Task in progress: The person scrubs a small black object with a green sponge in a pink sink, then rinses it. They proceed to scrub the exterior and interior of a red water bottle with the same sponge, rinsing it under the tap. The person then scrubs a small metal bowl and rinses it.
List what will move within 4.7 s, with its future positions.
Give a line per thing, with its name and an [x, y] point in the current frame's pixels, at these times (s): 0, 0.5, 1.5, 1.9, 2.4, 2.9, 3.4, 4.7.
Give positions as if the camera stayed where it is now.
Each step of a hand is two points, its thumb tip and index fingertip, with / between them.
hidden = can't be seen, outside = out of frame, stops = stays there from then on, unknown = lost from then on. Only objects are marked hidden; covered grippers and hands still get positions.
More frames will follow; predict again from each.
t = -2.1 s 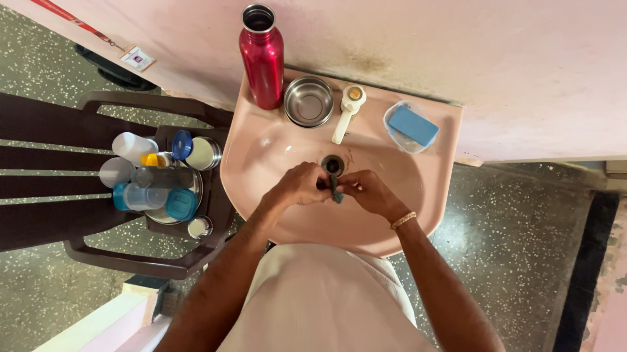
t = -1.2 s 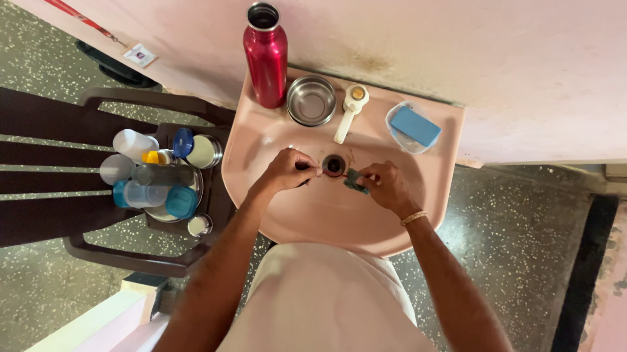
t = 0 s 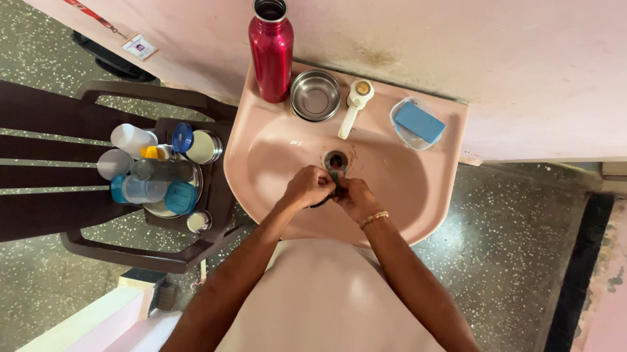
green scrub sponge: [339, 183] [345, 179] [348, 188] [354, 184] stops
black bottle cap with red strap: [319, 199] [303, 198] [303, 200] [307, 190] [311, 188] [306, 192] [308, 187] [308, 178]
left hand: [333, 187]/[330, 186] [320, 180]/[316, 183] [323, 184]/[322, 185] [329, 168]/[330, 170] [329, 172]/[331, 169] [331, 183]/[333, 178] [333, 170]/[333, 170] [323, 151]/[331, 152]
right hand: [344, 175]/[339, 177] [353, 171]/[349, 178] [349, 193]/[351, 184] [391, 146]/[433, 120] [354, 171]/[355, 164] [341, 176]/[341, 168] [348, 175]/[350, 172] [372, 161]/[367, 162]

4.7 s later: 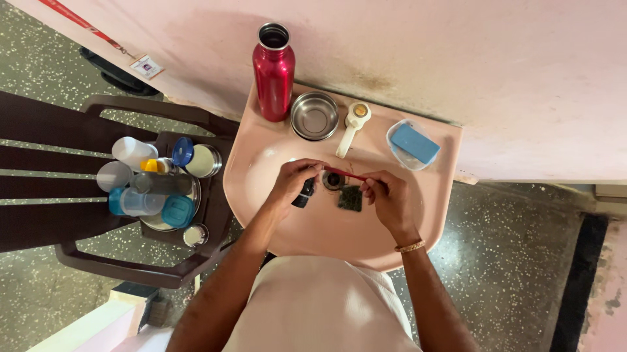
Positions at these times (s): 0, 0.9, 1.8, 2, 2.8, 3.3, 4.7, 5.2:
black bottle cap with red strap: [305, 193] [353, 158] [378, 170] [383, 137] [413, 143] [414, 142] [417, 144] [362, 159]
left hand: [320, 167]/[327, 168] [375, 158]/[369, 161] [396, 131]/[396, 148] [398, 133]/[395, 135] [401, 139]/[400, 130] [401, 137]/[399, 128] [415, 139]/[405, 137] [382, 165]/[376, 163]
right hand: [367, 178]/[362, 178] [404, 156]/[405, 153] [444, 132]/[443, 132] [441, 140]/[439, 137] [436, 151]/[449, 147] [442, 151]/[456, 153] [456, 152]/[460, 159] [383, 168]/[372, 174]

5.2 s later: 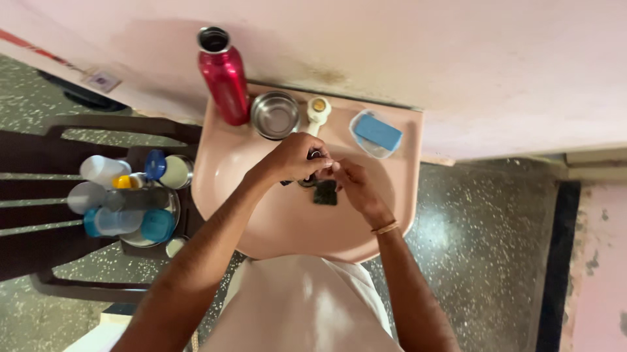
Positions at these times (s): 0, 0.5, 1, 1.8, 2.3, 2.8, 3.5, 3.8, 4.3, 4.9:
black bottle cap with red strap: [312, 159] [252, 171] [265, 219] [266, 224] [271, 220] [272, 219] [273, 212] [258, 217] [247, 226] [271, 206]
left hand: [331, 163]/[325, 161] [268, 167]/[266, 169] [278, 178]/[287, 191] [279, 176]/[287, 188] [289, 169]/[292, 189] [291, 160]/[293, 182] [287, 158]/[289, 181] [275, 165]/[275, 187] [273, 181]/[278, 188] [282, 173]/[288, 186]
right hand: [334, 165]/[325, 172] [315, 196]/[315, 204] [290, 194]/[288, 186] [288, 193]/[285, 189] [284, 188]/[283, 200] [283, 180]/[284, 177] [293, 173]/[303, 173] [312, 170]/[307, 176] [312, 177]/[309, 162] [297, 183]/[285, 173]

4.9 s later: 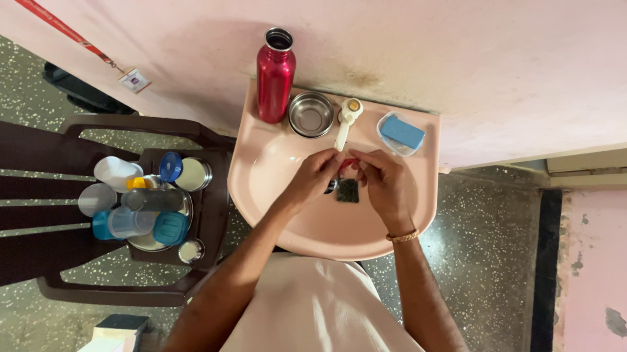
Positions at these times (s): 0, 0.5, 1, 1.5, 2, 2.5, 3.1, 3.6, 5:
black bottle cap with red strap: [331, 185] [330, 191] [328, 196] [327, 202] [333, 199] [338, 197] [367, 215] hidden hidden
left hand: [342, 156]/[344, 169] [311, 145]/[336, 150] [306, 138]/[345, 139] [299, 138]/[339, 138] [301, 137]/[339, 133] [340, 159]/[351, 163] [327, 163]/[341, 155] [332, 149]/[347, 139] [327, 125]/[354, 122]
right hand: [362, 162]/[351, 153] [326, 178]/[319, 170] [318, 174]/[326, 175] [322, 168]/[323, 167] [318, 172]/[317, 168] [346, 156]/[348, 153] [345, 173]/[345, 165] [352, 176]/[350, 171] [340, 160]/[336, 153]

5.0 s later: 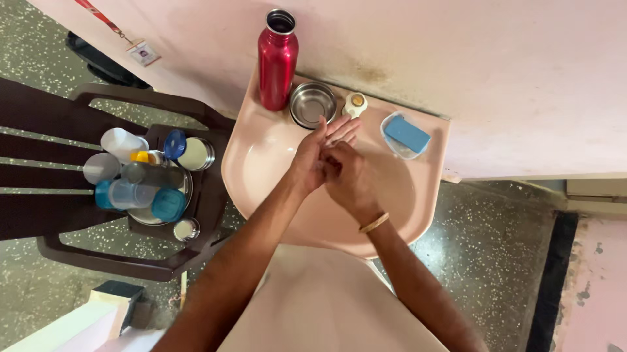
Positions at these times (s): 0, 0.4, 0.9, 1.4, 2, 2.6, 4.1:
black bottle cap with red strap: hidden [354, 192] [364, 188] hidden hidden [376, 188] [335, 195]
left hand: [324, 120]/[352, 120] [335, 132]/[359, 138] [342, 153]/[345, 149] [319, 125]/[348, 132] [313, 120]/[348, 125] [321, 127]/[351, 135] [337, 140]/[334, 161]
right hand: [330, 156]/[327, 149] [346, 148]/[344, 142] [355, 153]/[353, 151] [324, 169]/[320, 166] [336, 166]/[336, 160] [334, 175]/[336, 171] [345, 148]/[334, 164]

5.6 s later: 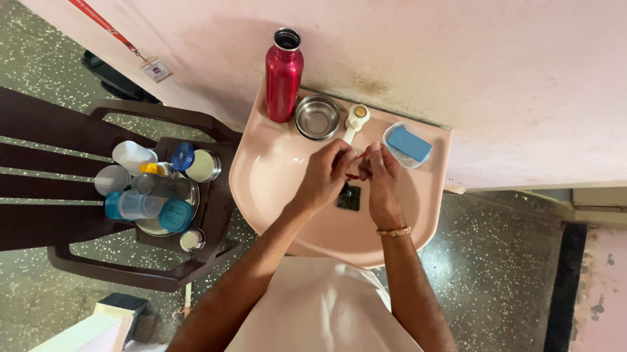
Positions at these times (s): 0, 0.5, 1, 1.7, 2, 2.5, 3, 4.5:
black bottle cap with red strap: [360, 174] [361, 164] [362, 155] [327, 189] [340, 180] [323, 198] [319, 194] [312, 199]
left hand: [354, 154]/[351, 158] [357, 148]/[357, 155] [345, 151]/[348, 156] [343, 164]/[345, 175] [343, 159]/[340, 167] [340, 147]/[340, 162] [339, 149]/[343, 169] [326, 155]/[328, 174]
right hand: [375, 145]/[362, 159] [362, 149]/[361, 155] [376, 143]/[369, 153] [387, 155]/[374, 146] [354, 172]/[350, 179] [349, 157]/[350, 162] [344, 160]/[346, 162] [332, 177]/[335, 160]

